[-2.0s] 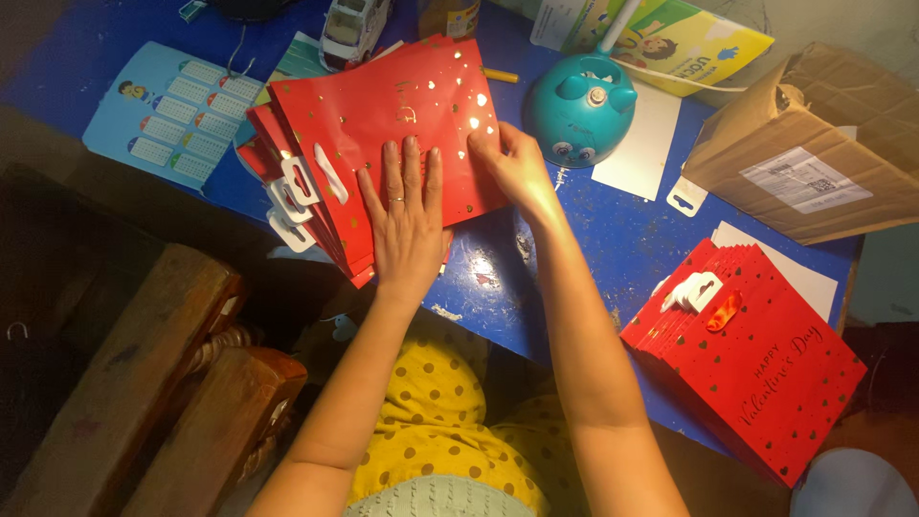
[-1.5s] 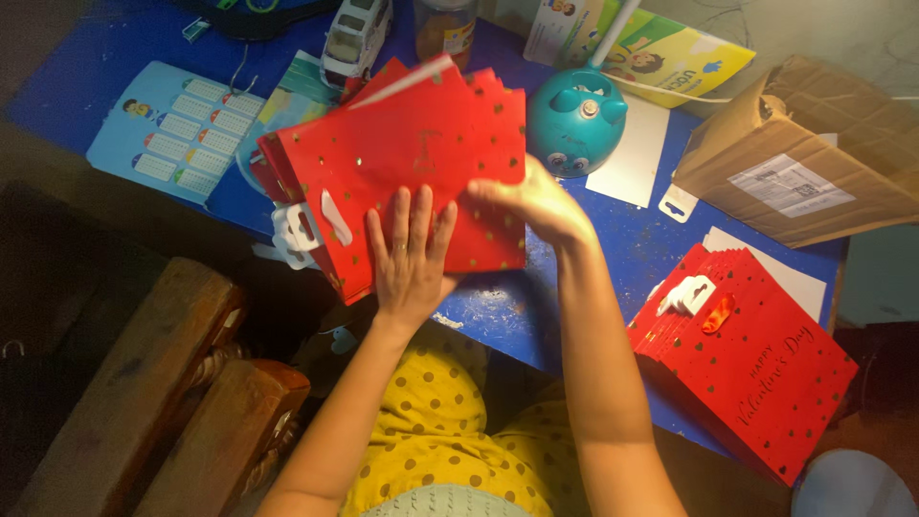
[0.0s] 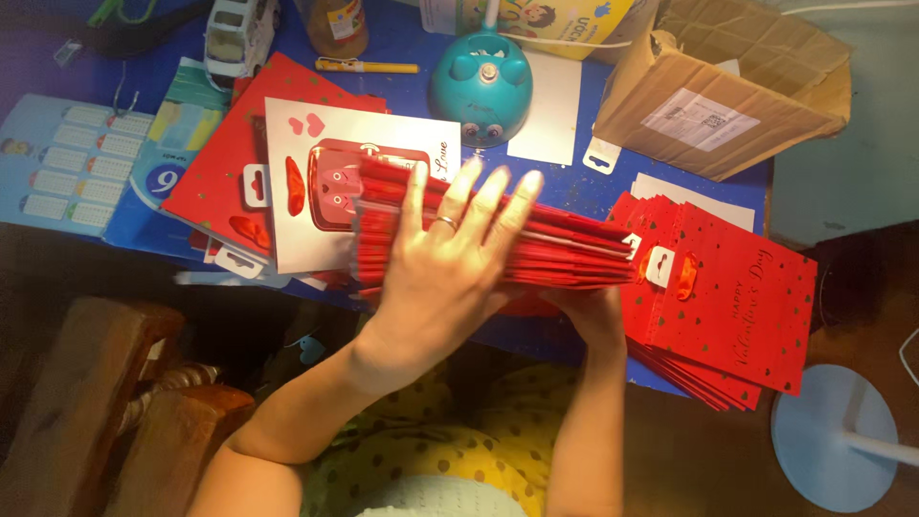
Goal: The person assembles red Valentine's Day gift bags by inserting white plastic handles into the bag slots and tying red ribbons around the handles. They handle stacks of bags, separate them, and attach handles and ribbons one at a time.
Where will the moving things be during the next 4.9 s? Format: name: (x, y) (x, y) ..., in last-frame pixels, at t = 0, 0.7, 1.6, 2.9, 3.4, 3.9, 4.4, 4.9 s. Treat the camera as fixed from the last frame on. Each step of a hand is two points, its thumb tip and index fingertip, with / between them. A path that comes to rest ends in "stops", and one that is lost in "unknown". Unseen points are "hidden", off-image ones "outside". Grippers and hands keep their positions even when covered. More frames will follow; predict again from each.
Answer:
stack of red Valentine's gift bags: (495, 241) (485, 261) (510, 270) (658, 284) (658, 292) (657, 298) (692, 304) (697, 285)
left hand: (516, 284)/(532, 186) (529, 296)/(541, 200) (571, 287)/(615, 237) (705, 386)/(759, 325) (708, 371)/(775, 375) (719, 383)/(794, 384) (706, 418)/(736, 384) outside
right hand: (543, 288)/(566, 239) (595, 334)/(649, 264) (595, 339)/(610, 308) (783, 331)/(765, 336) (811, 368)/(813, 357) (786, 397)/(773, 383) outside (444, 239)/(457, 198)

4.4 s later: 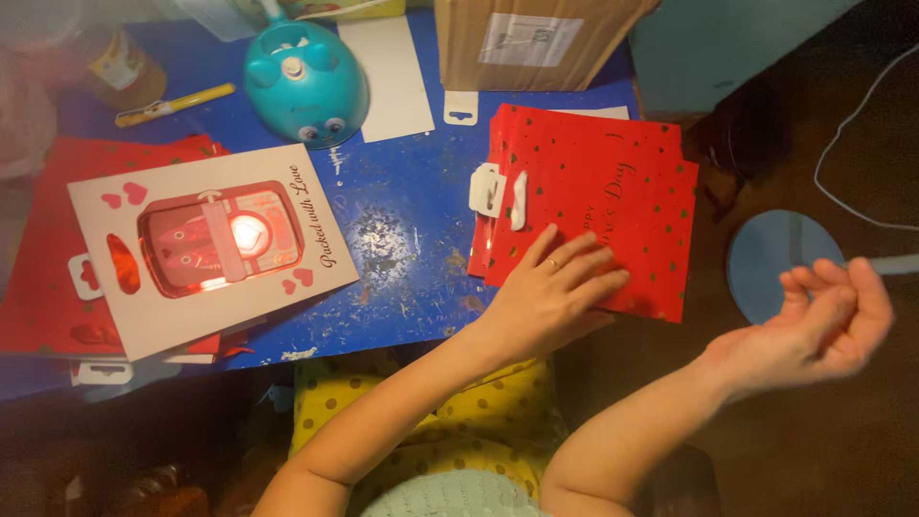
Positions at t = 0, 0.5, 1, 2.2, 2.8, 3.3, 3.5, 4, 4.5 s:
stack of red Valentine's gift bags: (592, 208) (593, 188) stops
stack of red and cream gift bags: (65, 237) (65, 237) (65, 237) (146, 213) (161, 214) (183, 220) (223, 192) (333, 211) (315, 197)
cream 'Packed with Love' gift bag: (213, 247) (213, 247) (167, 210) (184, 228) (205, 226) (195, 249) (230, 251) (366, 253) (359, 243)
left hand: (613, 319)/(625, 277) outside outside (156, 223)/(48, 223) (139, 206)/(42, 200) (133, 227)/(54, 225) (179, 221)/(88, 189) (348, 237)/(330, 145) (350, 241)/(317, 168)
right hand: (843, 289)/(848, 263) (305, 246)/(301, 199) (263, 264)/(207, 234) (242, 212)/(238, 198) (258, 238)/(262, 206) (253, 263)/(260, 219) (291, 273)/(305, 237) (448, 285)/(481, 226) (446, 204)/(489, 135)

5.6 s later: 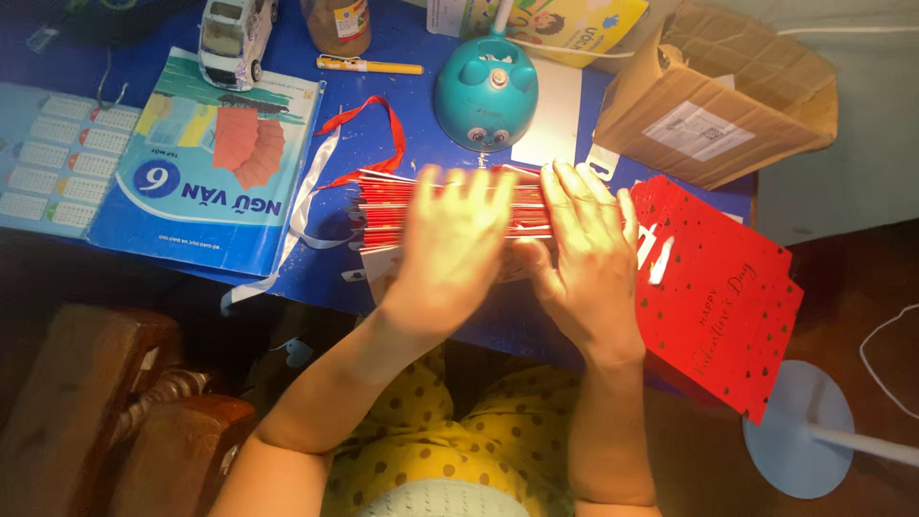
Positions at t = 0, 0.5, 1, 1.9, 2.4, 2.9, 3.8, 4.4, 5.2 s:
stack of red and cream gift bags: (495, 208) (477, 202) (498, 197) (659, 243) (682, 324) (698, 318) (717, 289) stops
cream 'Packed with Love' gift bag: (495, 261) (472, 260) (483, 248) (531, 282) (719, 309) (747, 309) (781, 270) (450, 238) (421, 249)
red ribbon bag handle: hidden hidden hidden hidden hidden hidden hidden (494, 200) (498, 227)
left hand: (490, 237)/(503, 168) (425, 236)/(371, 147) (434, 224)/(396, 178) (593, 286)/(531, 200) (726, 231)/(700, 164) (651, 228)/(646, 195) (563, 267)/(572, 255) (474, 238)/(480, 204) (497, 246)/(490, 238)
right hand: (508, 244)/(546, 169) (516, 241)/(567, 162) (558, 238)/(593, 157) (800, 309)/(882, 298) (792, 309)/(821, 301) (702, 339)/(775, 298) (778, 320)/(790, 287) (503, 293)/(517, 261) (522, 254)/(529, 221)

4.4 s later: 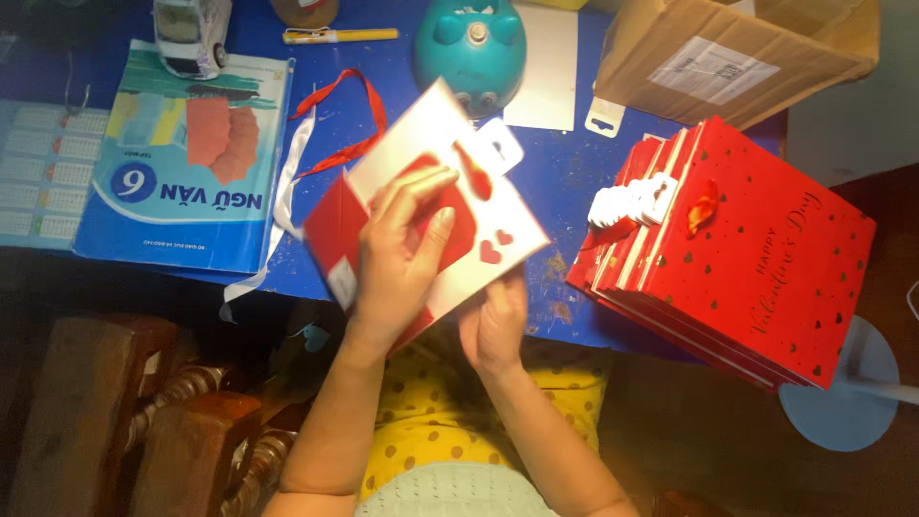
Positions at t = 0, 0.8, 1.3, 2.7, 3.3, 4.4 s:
cream 'Packed with Love' gift bag: (428, 215) (406, 228) (406, 231) (403, 225) (413, 228) (414, 229)
red ribbon bag handle: (472, 169) (486, 198) (481, 198) (473, 211) (471, 219) (467, 226)
left hand: (446, 216)/(448, 176) (487, 218)/(479, 210) (494, 220)/(483, 217) (492, 229)/(484, 214) (475, 245)/(460, 242) (478, 252)/(462, 250)
right hand: (495, 268)/(510, 232) (515, 225)/(519, 188) (496, 227)/(496, 203) (518, 220)/(523, 194) (494, 248)/(493, 235) (496, 246)/(493, 243)

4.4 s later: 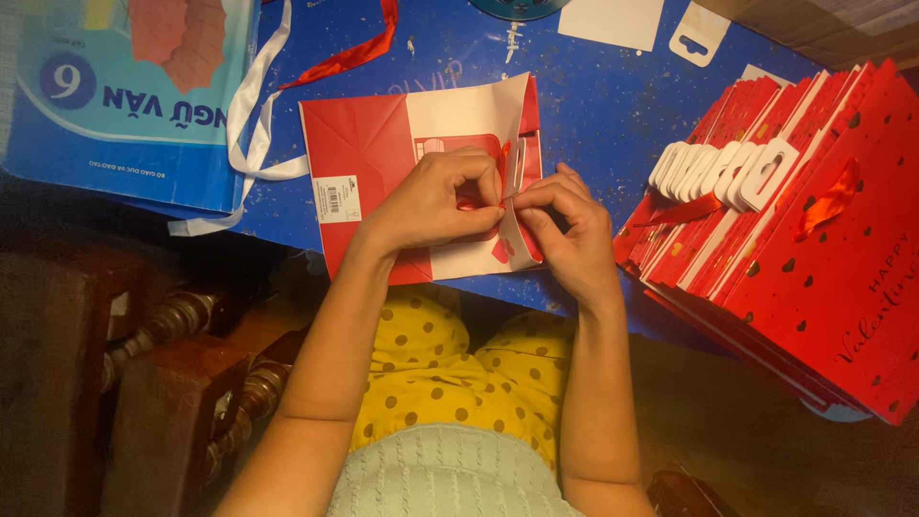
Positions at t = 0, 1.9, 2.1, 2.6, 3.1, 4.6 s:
red ribbon bag handle: (488, 180) (455, 164) (481, 170) (458, 144) (457, 140) (489, 212)
left hand: (498, 217)/(479, 213) outside (528, 185)/(528, 161) (508, 208)/(497, 192) (507, 204)/(501, 184) (522, 192)/(520, 172)
right hand: (522, 209)/(519, 207) (528, 202)/(535, 195) (531, 203)/(534, 192) (536, 192)/(559, 152) (528, 199)/(542, 159) (531, 203)/(539, 172)

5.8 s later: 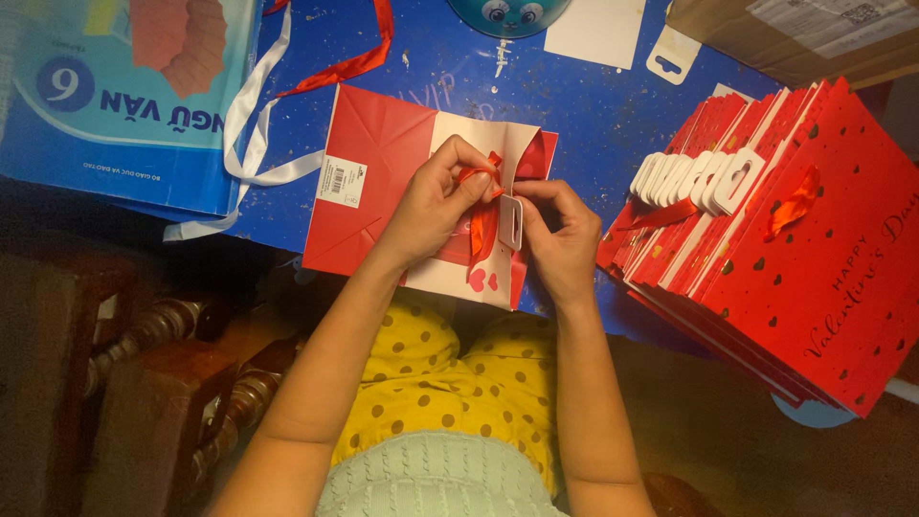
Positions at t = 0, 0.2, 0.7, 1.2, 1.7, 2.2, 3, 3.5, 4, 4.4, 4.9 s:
cream 'Packed with Love' gift bag: (427, 197) (426, 195) (424, 193) (424, 192) (423, 194) (435, 194) (436, 177) (433, 177) (431, 184) (430, 184) (474, 167)
red ribbon bag handle: (481, 213) (482, 210) (483, 217) (479, 220) (483, 217) (423, 186) hidden hidden hidden hidden hidden
loose red and white ribbons: (277, 95) (277, 95) (277, 95) (277, 95) (277, 95) (277, 95) (299, 78) (289, 74) (245, 58) (304, 83) (16, 149)
left hand: (487, 177)/(488, 174) (490, 179)/(498, 166) (503, 203)/(511, 172) (506, 198)/(504, 187) (493, 191)/(493, 183) (387, 179)/(385, 161) (285, 106)/(263, 75) (278, 91)/(260, 80) (247, 63)/(223, 38) (301, 97)/(282, 77) (92, 151)/(54, 132)
right hand: (519, 200)/(517, 190) (522, 193)/(520, 188) (527, 196)/(526, 190) (527, 194)/(525, 186) (527, 190)/(524, 183) (537, 187)/(527, 185) (556, 176)/(546, 177) (554, 173)/(545, 176) (550, 177)/(543, 178) (550, 179)/(542, 180) (602, 188)/(587, 186)

